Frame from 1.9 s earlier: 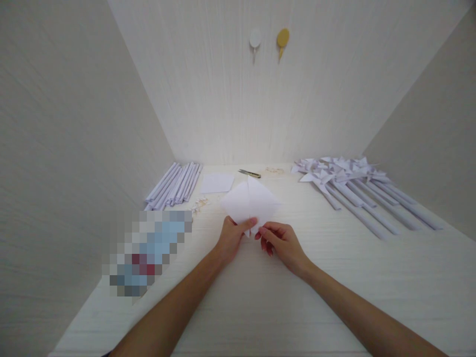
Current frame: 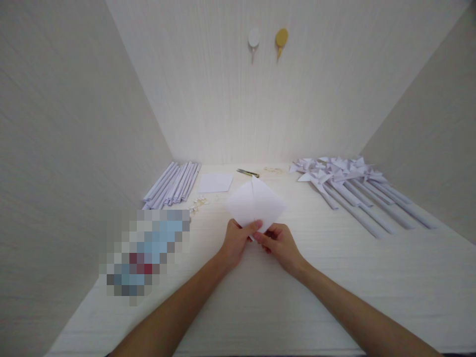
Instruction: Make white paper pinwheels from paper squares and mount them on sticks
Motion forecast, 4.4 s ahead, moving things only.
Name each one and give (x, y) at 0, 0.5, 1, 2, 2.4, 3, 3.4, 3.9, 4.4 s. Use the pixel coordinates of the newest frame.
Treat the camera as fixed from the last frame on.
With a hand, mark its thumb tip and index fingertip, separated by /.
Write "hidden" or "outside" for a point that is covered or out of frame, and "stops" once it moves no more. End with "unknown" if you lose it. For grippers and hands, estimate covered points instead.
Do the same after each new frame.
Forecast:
right hand: (252, 234)/(257, 241) (250, 236)/(254, 241) (250, 237)/(253, 242) (276, 213)/(280, 224) (259, 225)/(258, 237) (256, 228)/(257, 236) (254, 234)/(255, 235) (257, 229)/(257, 237) (255, 230)/(260, 240)

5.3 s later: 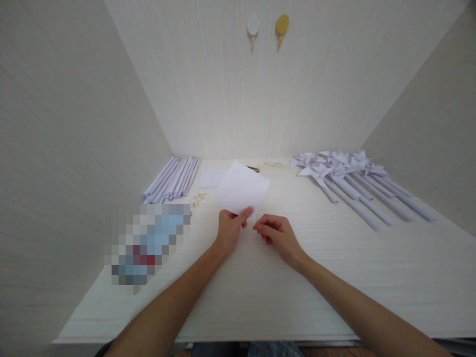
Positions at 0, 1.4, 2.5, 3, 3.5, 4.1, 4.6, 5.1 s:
white paper square for a pinwheel: (242, 188) (251, 200) (248, 199) stops
left hand: (254, 209)/(246, 224) (253, 211)/(251, 207) (254, 212)/(249, 200) (253, 210)/(246, 197) (255, 210)/(249, 199) (257, 212)/(252, 202) (245, 203)/(244, 201) (243, 201)/(240, 197)
right hand: (256, 227)/(256, 231) (274, 207)/(276, 218) (253, 226)/(255, 230) (253, 230)/(254, 232) (255, 223)/(258, 233) (253, 224)/(258, 233) (251, 224)/(258, 232) (262, 225)/(255, 225)

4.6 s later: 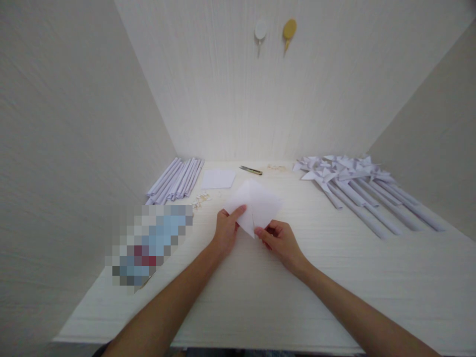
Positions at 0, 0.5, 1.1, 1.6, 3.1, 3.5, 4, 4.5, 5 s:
white paper square for a pinwheel: (252, 205) (249, 204) (257, 207) (263, 211) (258, 225) (260, 217) (262, 224) (262, 223) (253, 214)
left hand: (248, 206)/(246, 204) (245, 204)/(243, 200) (254, 212)/(253, 212) (260, 216)/(260, 213) (260, 226)/(259, 223) (261, 219)/(260, 216) (262, 224)/(259, 215) (262, 225)/(253, 205) (254, 213)/(245, 204)
right hand: (254, 228)/(260, 237) (265, 229)/(257, 229) (263, 222)/(264, 223) (267, 217)/(268, 221) (263, 224)/(268, 229) (268, 220)/(283, 201) (268, 225)/(277, 202) (268, 225)/(276, 204) (274, 219)/(283, 202)

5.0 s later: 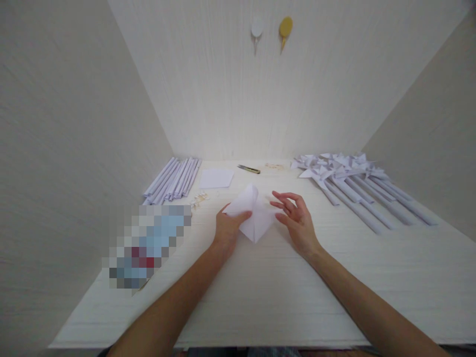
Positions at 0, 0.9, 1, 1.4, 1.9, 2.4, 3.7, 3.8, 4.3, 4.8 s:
white paper square for a pinwheel: (252, 212) (254, 210) (255, 211) (257, 211) (258, 212) (258, 212) (258, 213) (257, 212) (260, 213) (261, 231)
left hand: (253, 211)/(244, 202) (257, 212)/(249, 205) (257, 212)/(250, 205) (259, 214)/(252, 206) (260, 215)/(253, 208) (260, 215)/(252, 207) (261, 214)/(251, 206) (261, 214)/(252, 206) (264, 216)/(255, 208) (264, 230)/(264, 221)
right hand: (273, 217)/(281, 200) (265, 216)/(263, 221) (264, 216)/(263, 221) (263, 215)/(264, 222) (263, 215)/(265, 223) (263, 216)/(265, 224) (264, 216)/(268, 220) (265, 217)/(274, 213) (269, 216)/(284, 203) (267, 230)/(269, 198)

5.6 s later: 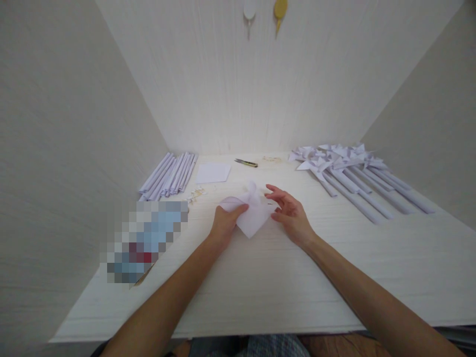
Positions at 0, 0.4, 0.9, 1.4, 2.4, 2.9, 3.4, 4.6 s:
white paper square for a pinwheel: (251, 208) (250, 205) (253, 206) (255, 206) (257, 207) (254, 204) (260, 208) (260, 227)
left hand: (250, 205)/(246, 202) (250, 204)/(247, 200) (254, 206)/(251, 203) (257, 205)/(254, 202) (258, 207)/(256, 206) (254, 204)/(251, 200) (260, 209)/(256, 206) (259, 225)/(259, 225)
right hand: (268, 214)/(268, 198) (258, 218)/(258, 213) (256, 212)/(255, 214) (259, 208)/(262, 215) (261, 207)/(265, 217) (262, 209)/(273, 197) (265, 207)/(277, 196) (262, 222)/(265, 197)

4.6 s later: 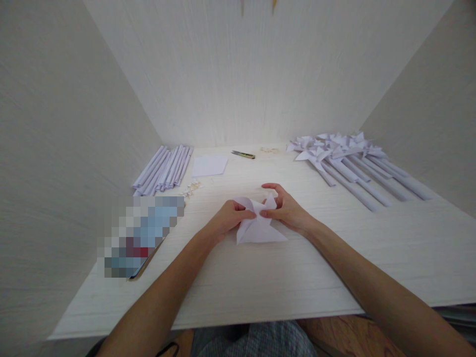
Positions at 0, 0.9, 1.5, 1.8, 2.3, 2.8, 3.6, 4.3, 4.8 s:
white paper square for a pinwheel: (258, 218) (249, 197) (251, 197) (252, 199) (253, 198) (254, 198) (248, 195) (259, 223) (260, 235)
left hand: (257, 216)/(256, 217) (248, 198)/(246, 196) (252, 199)/(251, 199) (254, 200)/(252, 200) (255, 200)/(253, 200) (255, 201)/(253, 201) (247, 196)/(244, 197) (257, 224)/(255, 220) (255, 236)/(253, 231)
right hand: (260, 213)/(263, 188) (254, 206)/(253, 207) (261, 196)/(257, 202) (258, 200)/(257, 207) (256, 200)/(257, 207) (256, 201)/(258, 208) (271, 190)/(270, 196) (234, 176)/(235, 178) (212, 183)/(210, 184)

